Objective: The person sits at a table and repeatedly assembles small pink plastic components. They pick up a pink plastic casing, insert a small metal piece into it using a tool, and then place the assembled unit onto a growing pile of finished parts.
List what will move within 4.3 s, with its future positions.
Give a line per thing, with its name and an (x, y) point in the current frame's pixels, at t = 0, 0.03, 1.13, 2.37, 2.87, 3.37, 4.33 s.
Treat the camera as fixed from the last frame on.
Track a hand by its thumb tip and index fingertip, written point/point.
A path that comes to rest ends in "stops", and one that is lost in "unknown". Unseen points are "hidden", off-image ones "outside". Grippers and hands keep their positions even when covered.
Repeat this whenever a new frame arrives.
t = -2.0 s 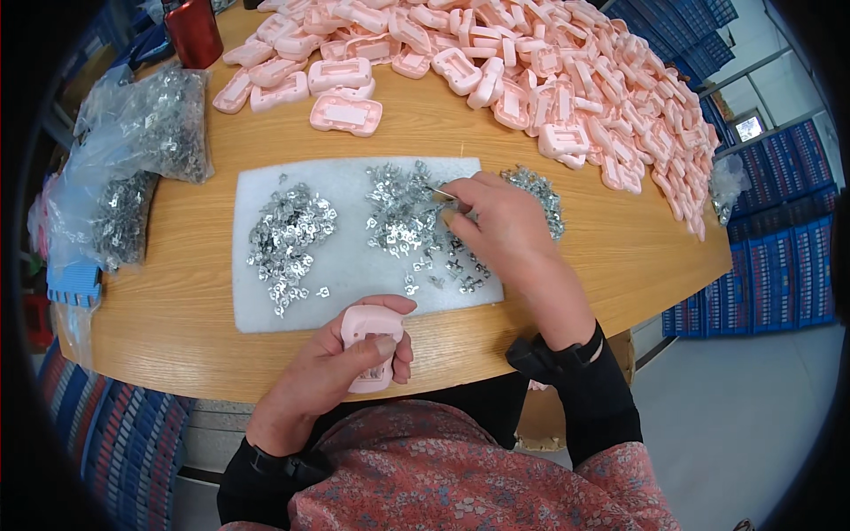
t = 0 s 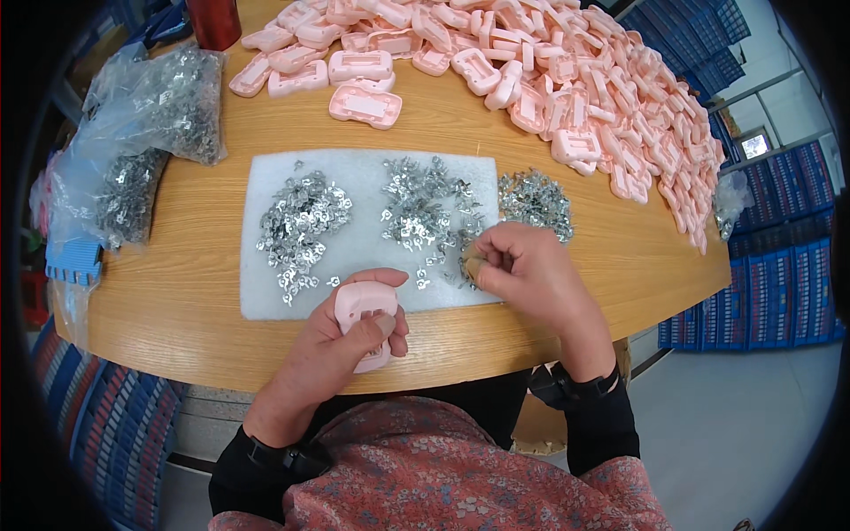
pink plastic casing: (365, 324) (365, 324) (365, 309) (366, 306) (365, 306) (377, 293) (391, 330)
thin metal hand tool: (483, 259) (483, 263) (462, 269) (474, 218) (441, 222) (453, 281) (443, 299)
left hand: (388, 316)/(403, 281) (388, 316)/(402, 281) (397, 306)/(402, 261) (395, 304)/(397, 262) (394, 302)/(398, 262) (411, 296)/(409, 248) (364, 268)/(425, 284)
right hand: (480, 265)/(485, 259) (481, 270)/(486, 264) (459, 284)/(458, 264) (464, 241)/(466, 230) (448, 240)/(454, 230) (456, 302)/(448, 278) (436, 321)/(432, 295)

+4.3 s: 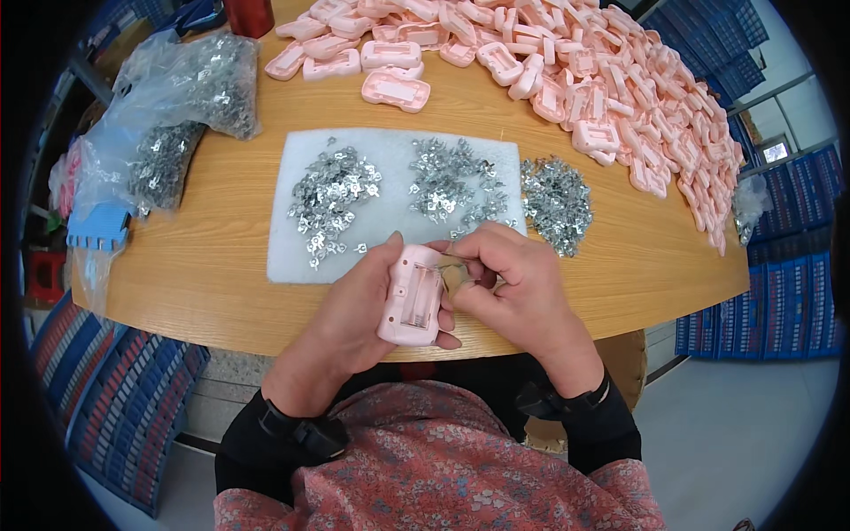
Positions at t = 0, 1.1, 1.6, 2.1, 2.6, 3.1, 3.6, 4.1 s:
pink plastic casing: (413, 296) (437, 313) (438, 315) (391, 301) (400, 333) (330, 323) (324, 305) (366, 278)
thin metal hand tool: (465, 265) (488, 259) (505, 266) (491, 290) (501, 280) (395, 238) (392, 233) (434, 284)
small metal contact piece: (360, 248) (360, 248) (360, 248) (360, 248) (360, 248) (360, 248) (378, 264) (400, 284)
left hand: (390, 235)/(448, 253) (425, 258)/(454, 257) (437, 289)/(446, 261) (398, 268)/(442, 274) (402, 297)/(434, 284) (309, 292)/(343, 263) (296, 265)/(340, 244) (391, 280)/(384, 231)
right hand: (457, 287)/(454, 261) (458, 283)/(450, 278) (468, 283)/(456, 280) (450, 294)/(445, 255) (469, 290)/(467, 269) (404, 251)/(394, 236) (397, 256)/(393, 237) (428, 295)/(428, 275)

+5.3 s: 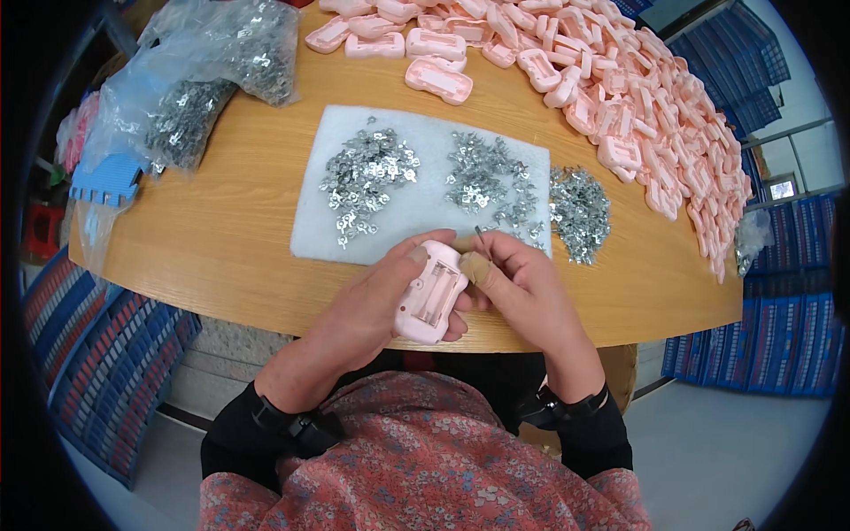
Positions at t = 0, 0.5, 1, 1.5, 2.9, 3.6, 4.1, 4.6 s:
pink plastic casing: (432, 292) (438, 304) (392, 287) (401, 308) hidden hidden hidden hidden
pink plastic casing: (438, 81) (438, 81) (438, 81) (438, 81) (463, 67) (519, 270) (473, 311) (449, 294)
thin metal hand tool: (486, 248) (491, 252) (495, 276) (500, 257) (624, 362) (558, 287) (518, 332) (558, 244)
left hand: (421, 249)/(452, 243) (441, 292)/(446, 247) (399, 255)/(439, 253) (410, 269)/(451, 279) (456, 74)/(457, 70) (506, 254)/(524, 252) (489, 298)/(493, 271) (473, 286)/(484, 263)
right hand: (466, 266)/(461, 256) (460, 270)/(458, 276) (454, 277)/(450, 246) (464, 283)/(455, 265) (622, 359)/(618, 350) (526, 299)/(525, 257) (493, 338)/(490, 302) (550, 253)/(553, 244)

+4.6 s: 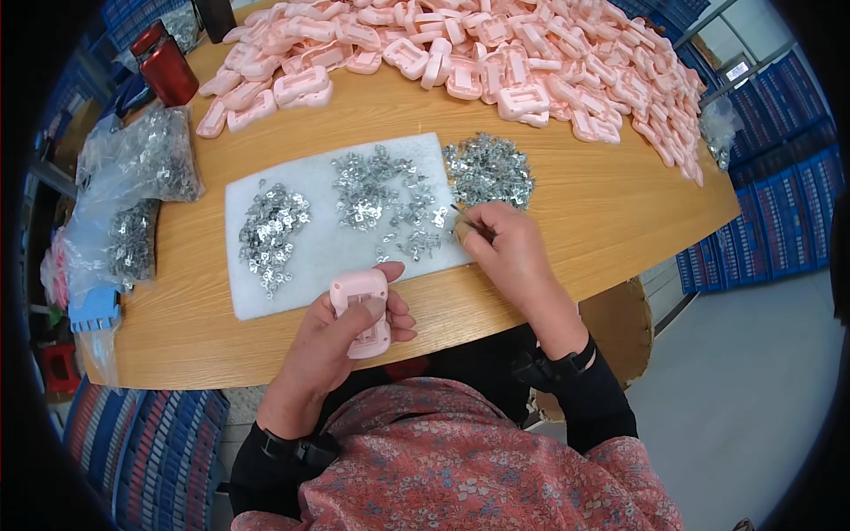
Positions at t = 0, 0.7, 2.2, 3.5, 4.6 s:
pink plastic casing: (361, 313) (376, 283) (408, 317) (382, 315) (360, 366)
thin metal hand tool: (473, 222) (456, 274) (451, 255) (444, 301) (453, 307)
left hand: (377, 300)/(395, 271) (406, 277)/(405, 239) (388, 274)/(413, 261) (372, 286)/(410, 277) (352, 331)/(390, 320)
right hand: (467, 234)/(468, 224) (444, 285)/(441, 264) (424, 282)/(420, 277) (425, 315)/(413, 290) (418, 323)/(411, 302)

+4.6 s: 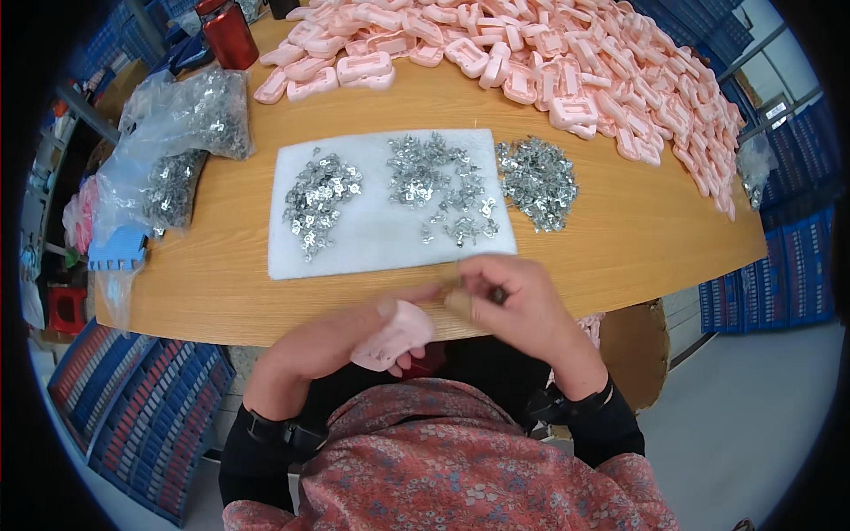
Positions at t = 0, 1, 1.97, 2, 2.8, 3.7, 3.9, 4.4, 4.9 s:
pink plastic casing: (393, 335) (358, 296) (374, 292) (376, 293) (391, 307) (351, 304) (349, 308) (372, 328) (342, 312)
thin metal hand tool: (491, 292) (447, 217) (396, 296) (398, 296) (446, 251) (445, 253) (428, 269) (435, 273) (446, 189)
left hand: (390, 300)/(425, 299) (335, 251)/(386, 248) (345, 250)/(391, 243) (346, 250)/(391, 244) (364, 266)/(396, 253) (361, 267)/(392, 267) (355, 280)/(397, 277) (380, 300)/(402, 305) (331, 288)/(352, 254)
right hand: (455, 303)/(451, 282) (441, 228)/(441, 215) (411, 294)/(387, 264) (411, 296)/(385, 267) (413, 282)/(414, 277) (414, 279)/(408, 261) (395, 294)/(392, 263) (408, 298)/(403, 286) (443, 200)/(439, 186)

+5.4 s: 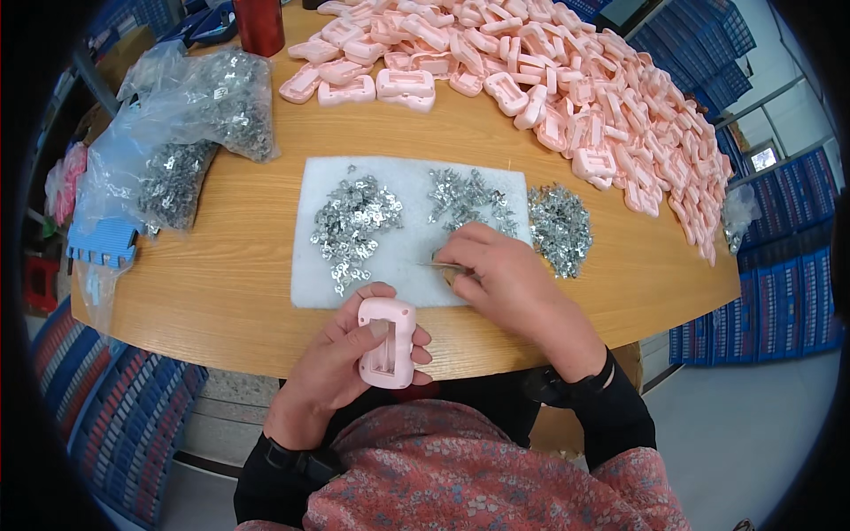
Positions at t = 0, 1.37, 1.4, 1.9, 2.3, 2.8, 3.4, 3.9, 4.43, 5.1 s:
pink plastic casing: (386, 342) (381, 313) (380, 312) (390, 314) (405, 333) (417, 343) (423, 346) (421, 348) (423, 343) (434, 358)
thin metal hand tool: (449, 265) (457, 289) (456, 291) (462, 295) (454, 303) (425, 321) (462, 314) (446, 326) (469, 328) (470, 306)
left hand: (379, 324)/(395, 288) (412, 309)/(391, 258) (412, 309)/(391, 258) (423, 315)/(404, 263) (379, 286)/(424, 278) (406, 296)/(436, 291) (412, 298)/(437, 293) (412, 302)/(434, 293) (410, 299)/(435, 291) (426, 307)/(449, 299)
right hand: (458, 276)/(447, 258) (438, 313)/(453, 302) (438, 315)/(452, 303) (452, 324)/(454, 310) (446, 326)/(446, 304) (443, 327)/(441, 314) (452, 329)/(445, 303) (451, 342)/(454, 325) (463, 335)/(461, 311) (451, 327)/(446, 314)

